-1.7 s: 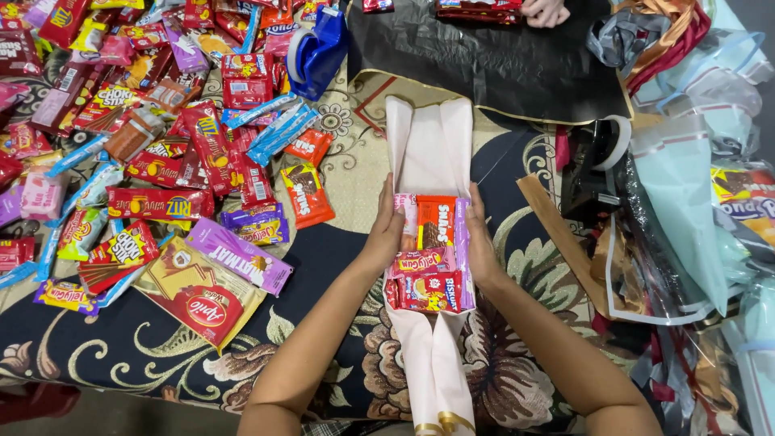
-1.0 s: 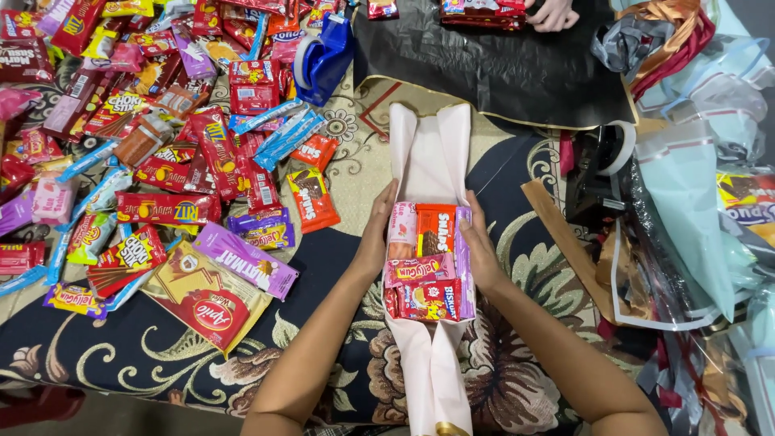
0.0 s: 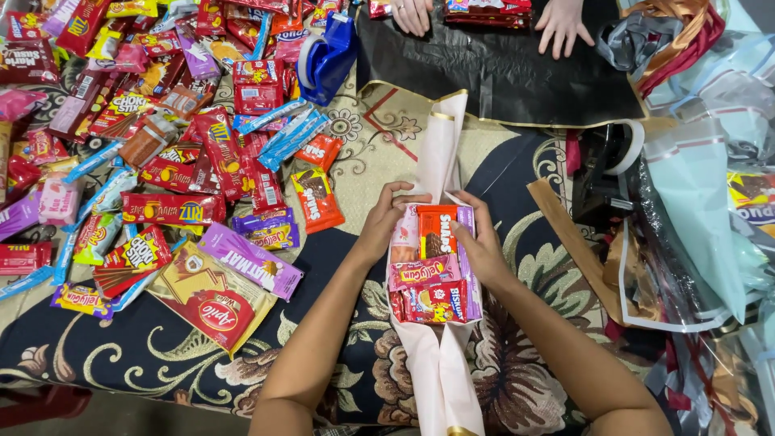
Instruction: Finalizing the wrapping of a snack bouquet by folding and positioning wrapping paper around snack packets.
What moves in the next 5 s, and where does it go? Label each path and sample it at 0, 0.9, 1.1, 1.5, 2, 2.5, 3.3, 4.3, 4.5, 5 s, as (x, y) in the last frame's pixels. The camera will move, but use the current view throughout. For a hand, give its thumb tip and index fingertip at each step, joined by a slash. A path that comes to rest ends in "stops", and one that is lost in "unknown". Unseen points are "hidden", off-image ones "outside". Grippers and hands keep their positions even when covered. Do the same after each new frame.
left hand: (406, 208)/(413, 188) (417, 219)/(419, 187) (417, 219)/(417, 187) (418, 219)/(423, 196) (418, 219)/(428, 204) (417, 219)/(420, 188) (416, 219)/(423, 185) (374, 188)/(405, 205) (380, 194)/(413, 211) (414, 213)/(419, 206)
right hand: (452, 231)/(457, 198) (457, 230)/(430, 210) (452, 230)/(428, 212) (448, 226)/(433, 212) (445, 227)/(434, 207) (440, 225)/(443, 204) (438, 228)/(447, 206) (439, 227)/(438, 212) stops

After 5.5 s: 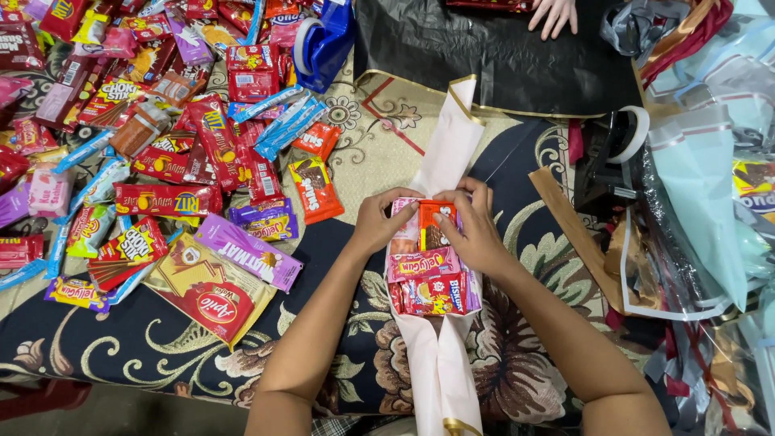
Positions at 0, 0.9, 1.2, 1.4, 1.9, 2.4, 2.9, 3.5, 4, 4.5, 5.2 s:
strip of clear tape: hidden hidden hidden hidden hidden (622, 211) (576, 214) (447, 199) (429, 198) (428, 198) (420, 197)
left hand: (418, 206)/(425, 196) (420, 210)/(428, 199) (417, 207)/(422, 199) (418, 206)/(424, 199) (418, 206)/(423, 200) (417, 206)/(422, 200) (420, 210)/(429, 199) (419, 210)/(429, 192) (415, 212)/(413, 166) (420, 211)/(429, 179) (409, 193)/(422, 205)
right hand: (440, 218)/(440, 201) (569, 180)/(564, 174) (682, 180)/(667, 184) (650, 178)/(645, 184) (640, 173)/(637, 195) (635, 205)/(623, 214) (587, 204)/(573, 210) (452, 204)/(452, 181) (434, 198)/(445, 191) (431, 199)/(440, 193) (430, 204)/(435, 196)

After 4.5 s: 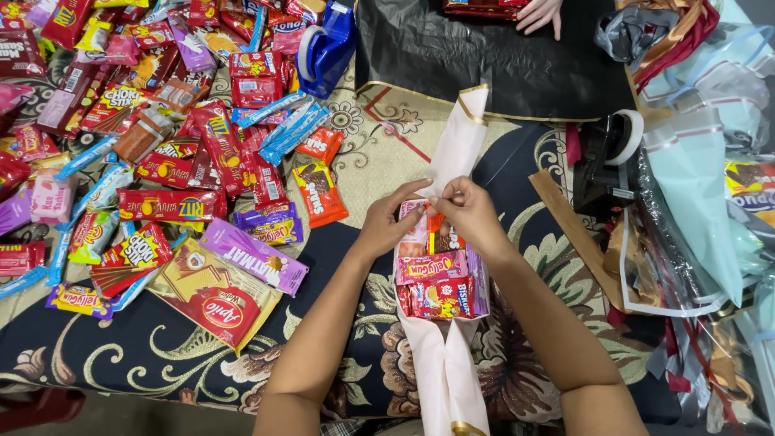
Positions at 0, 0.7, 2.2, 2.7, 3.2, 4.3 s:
left hand: (424, 212)/(433, 181) (413, 195)/(425, 207) (402, 193)/(432, 205) (407, 196)/(434, 200) (454, 228)/(460, 215) (445, 213)/(459, 196)
right hand: (434, 201)/(443, 195) (434, 206)/(439, 198) (442, 244)/(430, 230) (517, 199)/(512, 194) (490, 214)/(479, 200) (476, 219)/(476, 200)

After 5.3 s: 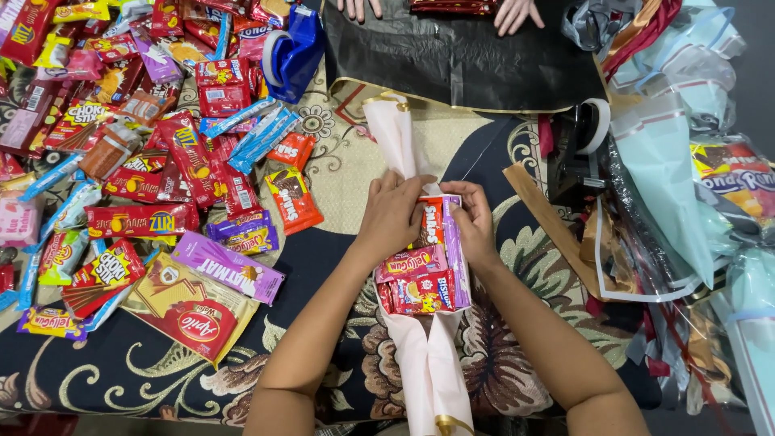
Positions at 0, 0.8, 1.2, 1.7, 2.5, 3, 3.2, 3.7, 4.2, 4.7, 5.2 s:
right hand: (451, 208)/(452, 186) (468, 201)/(464, 179) (461, 202)/(456, 183) (462, 199)/(455, 184) (464, 197)/(469, 186) (628, 169)/(631, 161) (617, 168)/(614, 176) (596, 170)/(594, 183) (598, 168)/(594, 177) (605, 163)/(596, 175) (601, 183)/(595, 197)

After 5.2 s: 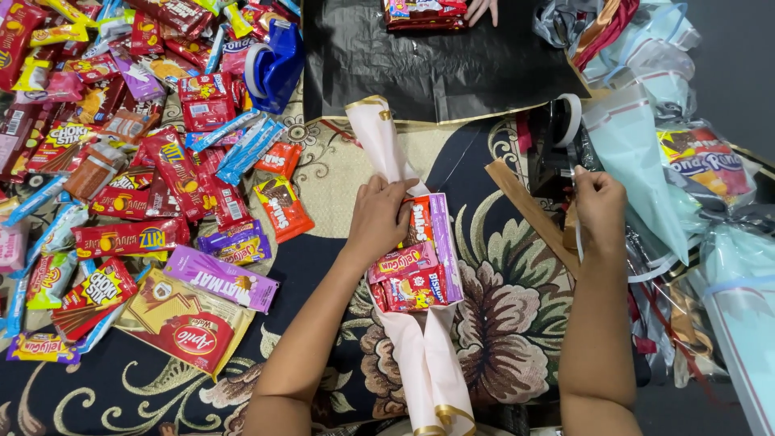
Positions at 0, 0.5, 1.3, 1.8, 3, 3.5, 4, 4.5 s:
strip of clear tape: hidden (568, 184) (567, 182) (567, 182) (486, 192) (437, 196) (425, 192) (426, 188)
right hand: (579, 173)/(574, 187) (573, 182)/(569, 191) (567, 183)/(565, 194) (567, 183)/(565, 193) (500, 193)/(492, 189) (442, 195)/(458, 190) (430, 194)/(446, 195) (431, 189)/(449, 189)

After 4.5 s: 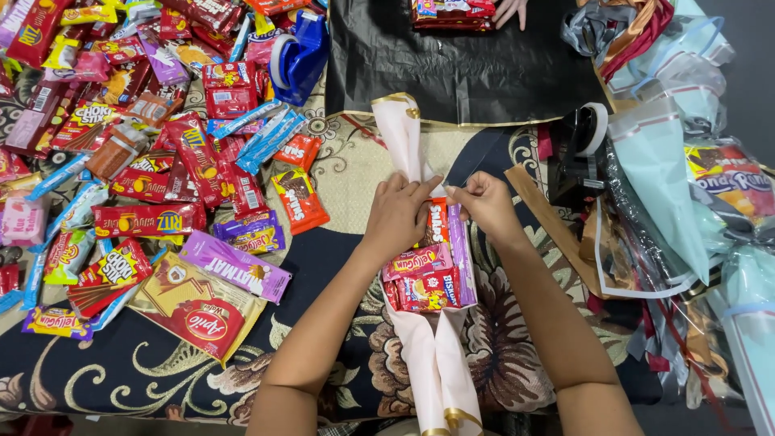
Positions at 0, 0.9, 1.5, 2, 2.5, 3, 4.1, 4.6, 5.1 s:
left hand: (428, 206)/(440, 178) (426, 213)/(436, 204) (425, 212)/(437, 203) (425, 212)/(436, 203) (424, 209)/(440, 186) (384, 172)/(389, 168) (404, 230)/(381, 194) (380, 227)/(368, 190) (408, 237)/(387, 193)
right hand: (449, 191)/(468, 192) (452, 196)/(462, 193) (456, 204)/(448, 200) (455, 224)/(447, 214) (458, 218)/(447, 210) (452, 188)/(452, 183) (468, 247)/(461, 205) (487, 231)/(478, 194) (452, 243)/(464, 196)

